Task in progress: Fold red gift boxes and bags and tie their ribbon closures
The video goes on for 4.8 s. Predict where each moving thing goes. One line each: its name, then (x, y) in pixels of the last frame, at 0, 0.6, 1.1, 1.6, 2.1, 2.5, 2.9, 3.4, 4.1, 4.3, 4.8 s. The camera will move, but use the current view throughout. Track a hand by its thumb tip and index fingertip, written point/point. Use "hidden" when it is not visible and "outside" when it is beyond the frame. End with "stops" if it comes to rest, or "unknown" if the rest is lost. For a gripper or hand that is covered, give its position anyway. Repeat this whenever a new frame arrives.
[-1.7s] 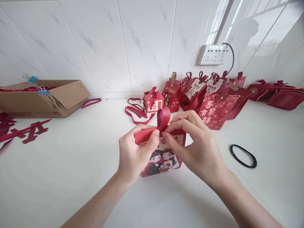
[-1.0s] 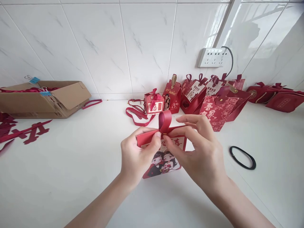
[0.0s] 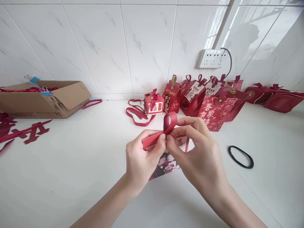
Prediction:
red gift bag with cartoon wedding couple: (166, 158) (165, 156) (167, 157) (169, 158) (171, 161) (172, 163) (172, 169) (172, 180) hidden hidden hidden
left hand: (162, 135)/(163, 138) (161, 135)/(162, 137) (162, 135)/(162, 138) (163, 137)/(165, 140) (171, 142)/(168, 142) (170, 139)/(163, 149) (169, 141)/(165, 146) (174, 147)/(173, 147) unknown
right hand: (170, 135)/(170, 140) (172, 136)/(173, 127) (174, 134)/(170, 138) (174, 139)/(172, 142) (179, 138)/(176, 143) (179, 139)/(180, 145) (171, 129)/(170, 129) (174, 136)/(174, 142) unknown

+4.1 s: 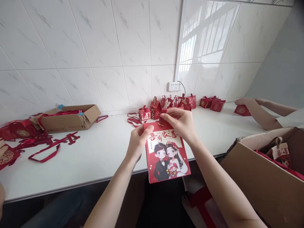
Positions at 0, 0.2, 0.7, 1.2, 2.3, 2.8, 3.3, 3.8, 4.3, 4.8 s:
red gift bag with cartoon wedding couple: (166, 153) (173, 156) (182, 163) (180, 163) (184, 163) (184, 162) (183, 163) (185, 163) (217, 174) (204, 177)
left hand: (154, 127)/(155, 128) (165, 132)/(165, 132) (178, 135)/(175, 134) (175, 132)/(174, 133) (177, 131)/(173, 131) (177, 131)/(171, 131) (173, 131)/(173, 128) (171, 127)/(174, 128) (259, 209)/(250, 163) unknown
right hand: (161, 114)/(161, 116) (167, 118)/(167, 118) (177, 121)/(176, 122) (181, 133)/(178, 136) (185, 133)/(183, 136) (184, 133)/(184, 137) (184, 128)/(180, 133) (190, 121)/(180, 126) (209, 122)/(190, 133) (208, 125)/(205, 137)

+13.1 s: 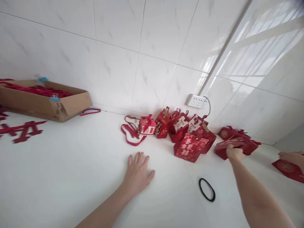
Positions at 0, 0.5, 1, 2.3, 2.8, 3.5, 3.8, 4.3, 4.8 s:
red floral gift bag with gold characters: hidden hidden (129, 167) (136, 170) (155, 158) (143, 159) (142, 164) (151, 154) (161, 155)
left hand: (152, 167)/(150, 157) (147, 157)/(147, 155) (132, 150)/(126, 155) (136, 145)/(137, 151) (145, 153)/(151, 155) (135, 147)/(136, 155) (134, 146)/(136, 153) (149, 167)/(152, 147) (140, 157)/(137, 135)

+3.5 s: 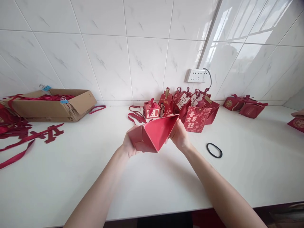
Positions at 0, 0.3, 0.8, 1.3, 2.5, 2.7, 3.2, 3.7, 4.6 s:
red floral gift bag with gold characters: (152, 134) (152, 138) (158, 131) (167, 130) (155, 129) (153, 128) (153, 127) (152, 128) (151, 116)
left hand: (143, 126)/(146, 133) (142, 125)/(145, 131) (159, 141)/(159, 126) (149, 131)/(143, 116) (146, 127)/(144, 120) (148, 123)/(143, 116) (144, 122)/(143, 112) (145, 125)/(144, 116) (139, 124)/(142, 119)
right hand: (175, 119)/(165, 119) (176, 119)/(167, 116) (157, 127)/(157, 121) (173, 119)/(165, 118) (164, 122)/(161, 121) (163, 122)/(156, 123) (159, 127)/(161, 117) (156, 132)/(159, 122) (165, 138)/(167, 129)

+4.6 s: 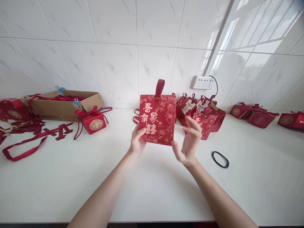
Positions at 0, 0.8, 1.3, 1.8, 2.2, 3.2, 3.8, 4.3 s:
red floral gift bag with gold characters: (157, 120) (137, 142) (159, 133) (155, 127) (161, 121) (154, 145) (157, 141) (156, 141)
right hand: (170, 142)/(173, 133) (138, 182)/(142, 161) (169, 139)/(169, 124) (167, 136)/(163, 128) (169, 132)/(164, 129) (163, 138)/(162, 133) (164, 142)/(164, 133) (163, 141)/(164, 133)

